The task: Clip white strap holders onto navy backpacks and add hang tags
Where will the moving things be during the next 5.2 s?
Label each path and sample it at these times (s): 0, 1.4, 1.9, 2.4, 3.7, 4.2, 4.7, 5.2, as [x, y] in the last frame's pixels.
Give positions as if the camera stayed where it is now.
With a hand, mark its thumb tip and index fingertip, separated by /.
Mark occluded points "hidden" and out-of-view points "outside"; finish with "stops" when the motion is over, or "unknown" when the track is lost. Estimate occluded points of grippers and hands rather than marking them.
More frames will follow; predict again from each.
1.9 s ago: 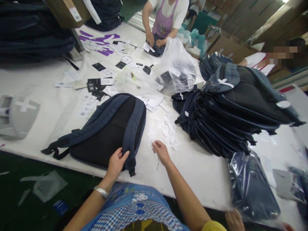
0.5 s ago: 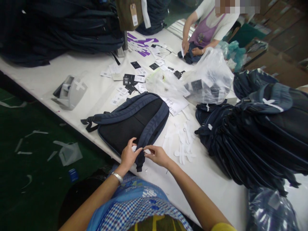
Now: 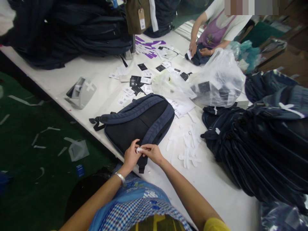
navy backpack: [139, 127] [139, 127] [139, 127] [139, 127] [139, 127] [150, 126] [148, 126] [131, 128]
white strap holder: [140, 150] [137, 151] [137, 150] [138, 149] [142, 151] [165, 152] stops
left hand: [141, 150]/[139, 140] [139, 151]/[138, 151] unknown

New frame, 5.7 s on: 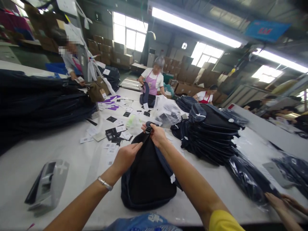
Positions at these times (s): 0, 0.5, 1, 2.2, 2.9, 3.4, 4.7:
navy backpack: [148, 173] [145, 168] [145, 167] [150, 164] [150, 165] [150, 167] [150, 171]
left hand: [138, 148]/[144, 143] [127, 184]/[134, 176] [136, 162]/[136, 160] [135, 170]/[136, 172] [135, 176]/[138, 173] [135, 174]/[135, 178] [134, 191]/[132, 187]
right hand: [151, 124]/[147, 124] [142, 136]/[140, 135] [138, 137]/[135, 138] [133, 185]/[134, 182] [131, 186]/[132, 185] [129, 194]/[131, 188] [138, 196]/[137, 194]

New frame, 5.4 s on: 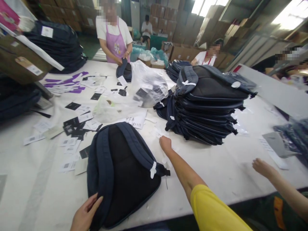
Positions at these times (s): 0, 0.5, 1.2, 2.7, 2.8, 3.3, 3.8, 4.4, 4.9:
navy backpack: [123, 175] [125, 168] stops
white strap holder: [159, 135] [133, 163] [103, 199] [104, 197] [104, 196] [105, 197] [104, 195] [98, 201] [104, 197]
left hand: [102, 197]/[100, 194] [100, 196]/[100, 189] [101, 198]/[95, 195] [105, 198]/[103, 194] [102, 200]/[103, 194] [102, 204]/[106, 196] [99, 199]/[104, 193] [93, 199]/[99, 196] [103, 194]/[103, 187]
right hand: [162, 140]/[160, 142] [133, 162]/[133, 163] [107, 206]/[104, 204] [106, 197]/[108, 198] [105, 196]/[110, 197] [103, 199]/[108, 198] [108, 197]/[105, 192] [103, 202]/[105, 202] [110, 198]/[117, 188]

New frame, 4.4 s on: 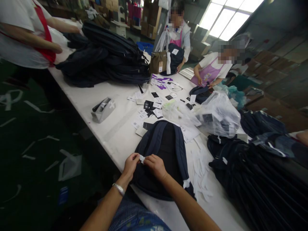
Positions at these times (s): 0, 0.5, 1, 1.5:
left hand: [141, 154]/[141, 156] [147, 157]/[145, 154] [146, 157]/[143, 155] [144, 164]/[142, 157]
right hand: [145, 162]/[143, 163] [148, 165]/[151, 163] [146, 163]/[148, 161] [145, 174]/[146, 168]

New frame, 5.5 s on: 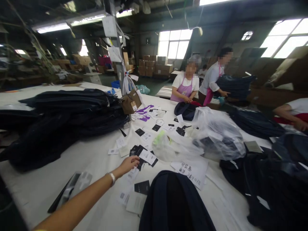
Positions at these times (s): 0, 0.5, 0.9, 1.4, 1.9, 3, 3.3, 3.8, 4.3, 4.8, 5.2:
navy backpack: [174, 207] [174, 207] [174, 207] [174, 207] [174, 207] [174, 207] [174, 207] outside outside outside outside
black and white hang tag set: [140, 132] [140, 134] [138, 129] [138, 166] [145, 228] [171, 221] [175, 202] [174, 189] [177, 200] [177, 203] [169, 194]
left hand: [137, 161]/[140, 159] [143, 132]/[145, 132] [143, 127]/[142, 128] [149, 149]/[148, 154] [145, 210]/[156, 189] [171, 193]/[173, 197] [166, 167]/[166, 169] [167, 174]/[170, 177] [168, 185]/[175, 180] [171, 180]/[171, 181] [157, 163]/[156, 167]

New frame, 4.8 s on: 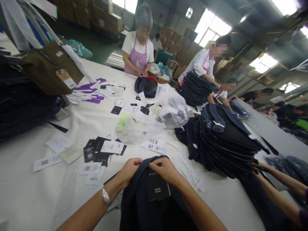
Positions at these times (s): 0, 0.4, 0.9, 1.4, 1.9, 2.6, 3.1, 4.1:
navy backpack: [154, 205] [152, 196] [152, 196] [152, 196] [155, 197] [136, 196] [142, 198] [143, 209]
white strap holder: [193, 210] [193, 210] [193, 210] [193, 210] [193, 210] [182, 195] [180, 184] [177, 201]
black and white hang tag set: [158, 184] [147, 176] [136, 148] [122, 143] [108, 139] hidden hidden hidden
left hand: [148, 165]/[147, 165] [128, 153]/[127, 156] [131, 149]/[129, 140] [133, 152]/[144, 143] [105, 139]/[107, 138] outside outside outside/[179, 211]
right hand: [150, 163]/[151, 171] [144, 163]/[145, 158] [140, 152]/[137, 151] [135, 151]/[134, 151] [139, 162]/[135, 156] [193, 225]/[182, 202] [203, 214]/[199, 203] [181, 228]/[181, 199]

